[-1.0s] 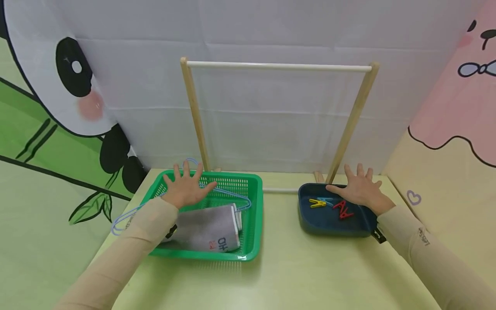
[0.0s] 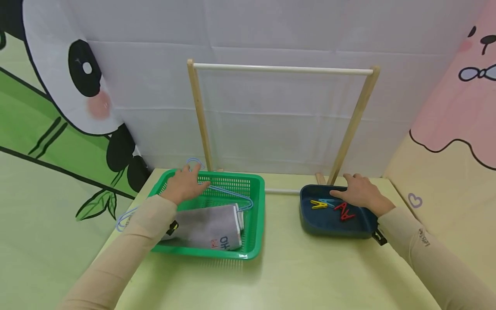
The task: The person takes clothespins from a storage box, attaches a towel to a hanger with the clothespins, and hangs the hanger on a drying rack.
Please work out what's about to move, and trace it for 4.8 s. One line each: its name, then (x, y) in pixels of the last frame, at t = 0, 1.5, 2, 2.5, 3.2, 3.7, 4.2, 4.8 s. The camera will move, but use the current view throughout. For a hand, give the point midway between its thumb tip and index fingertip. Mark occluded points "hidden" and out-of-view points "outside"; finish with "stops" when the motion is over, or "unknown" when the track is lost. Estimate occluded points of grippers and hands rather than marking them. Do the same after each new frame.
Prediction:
light blue wire hanger: (208, 185) (208, 185) (192, 182) stops
left hand: (198, 173) (181, 184) stops
right hand: (329, 184) (319, 202) (317, 203) (313, 204) (310, 204) (308, 206) (307, 208) (309, 210)

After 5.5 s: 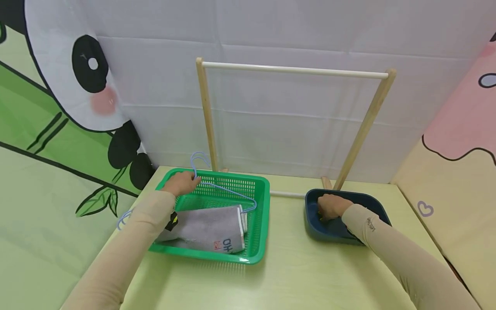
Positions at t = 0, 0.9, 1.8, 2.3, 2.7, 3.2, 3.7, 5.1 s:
light blue wire hanger: (198, 181) (197, 181) (197, 177) (196, 174) (194, 171) (191, 170) (190, 168) (192, 154)
yellow clothespin: hidden hidden (322, 207) (324, 205) (327, 204) (331, 213) (329, 214) (316, 207)
left hand: (192, 182) (190, 182) (191, 176) (189, 173) (186, 170) (181, 167) (180, 164) (183, 150)
right hand: (314, 217) (315, 213) (311, 207) (312, 206) (315, 205) (315, 208) (314, 209) (303, 203)

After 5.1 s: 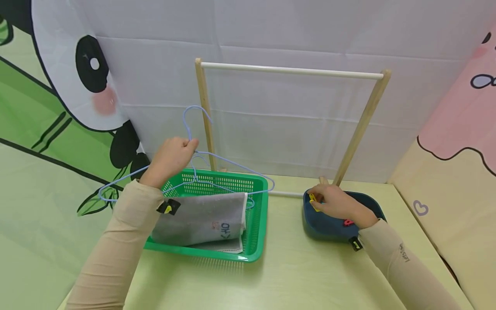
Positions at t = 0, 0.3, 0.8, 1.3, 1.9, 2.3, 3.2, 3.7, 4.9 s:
light blue wire hanger: (194, 152) (194, 147) (194, 142) (198, 147) (199, 148) (201, 147) (207, 153) stops
yellow clothespin: (315, 202) (311, 198) (311, 193) (306, 188) (297, 188) (289, 190) (275, 186) (266, 184) (250, 185)
left hand: (185, 149) (185, 145) (185, 138) (188, 143) (189, 148) (194, 148) (204, 150) stops
right hand: (301, 199) (299, 198) (299, 193) (294, 188) (285, 188) (279, 188) (268, 185) (261, 181) (244, 184)

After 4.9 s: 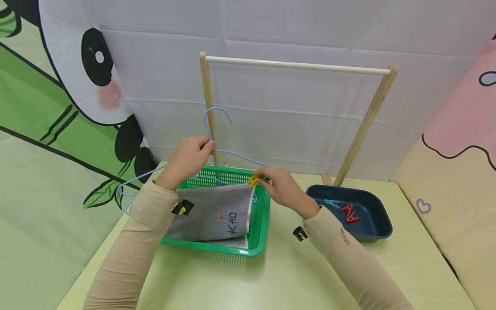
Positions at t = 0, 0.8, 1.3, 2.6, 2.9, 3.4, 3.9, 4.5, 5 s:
right hand: (248, 180) (244, 182) (243, 181) (246, 182) (245, 181) (252, 180) (275, 188) (302, 189) (316, 194)

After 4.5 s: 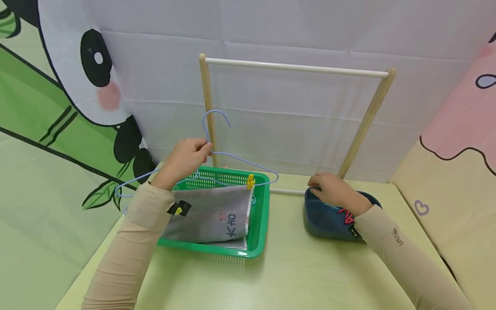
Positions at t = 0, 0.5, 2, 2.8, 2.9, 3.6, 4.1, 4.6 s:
right hand: (301, 190) (315, 195) (335, 212) (334, 217) (334, 217) (342, 222) (340, 220) (334, 212)

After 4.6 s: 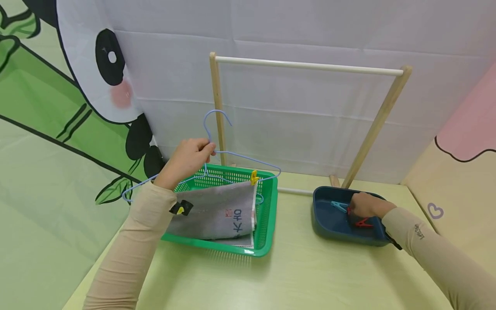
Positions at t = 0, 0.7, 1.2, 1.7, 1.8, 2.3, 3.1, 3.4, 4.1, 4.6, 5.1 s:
light blue wire hanger: (212, 153) (213, 150) (208, 147) (205, 139) (205, 136) (207, 130) (216, 124) (222, 128) (235, 140) (237, 141) (239, 145)
gray towel with lettering: (212, 211) (211, 210) (211, 210) (210, 208) (210, 207) (211, 206) (221, 200) (226, 201) (232, 209) (234, 209) (236, 210)
yellow clothespin: (254, 177) (254, 177) (253, 174) (253, 169) (253, 167) (258, 163) (267, 156) (271, 157) (284, 166) stops
red clothespin: (350, 209) (348, 210) (342, 206) (339, 203) (339, 203) (339, 199) (336, 195) (334, 194) (322, 192) (313, 193) (299, 191)
left hand: (209, 151) (206, 151) (203, 146) (199, 138) (199, 136) (202, 129) (212, 124) (218, 128) (228, 142) (231, 143) (233, 146)
right hand: (343, 212) (344, 211) (337, 207) (333, 205) (332, 204) (332, 199) (329, 195) (328, 195) (316, 192) (307, 192) (291, 193)

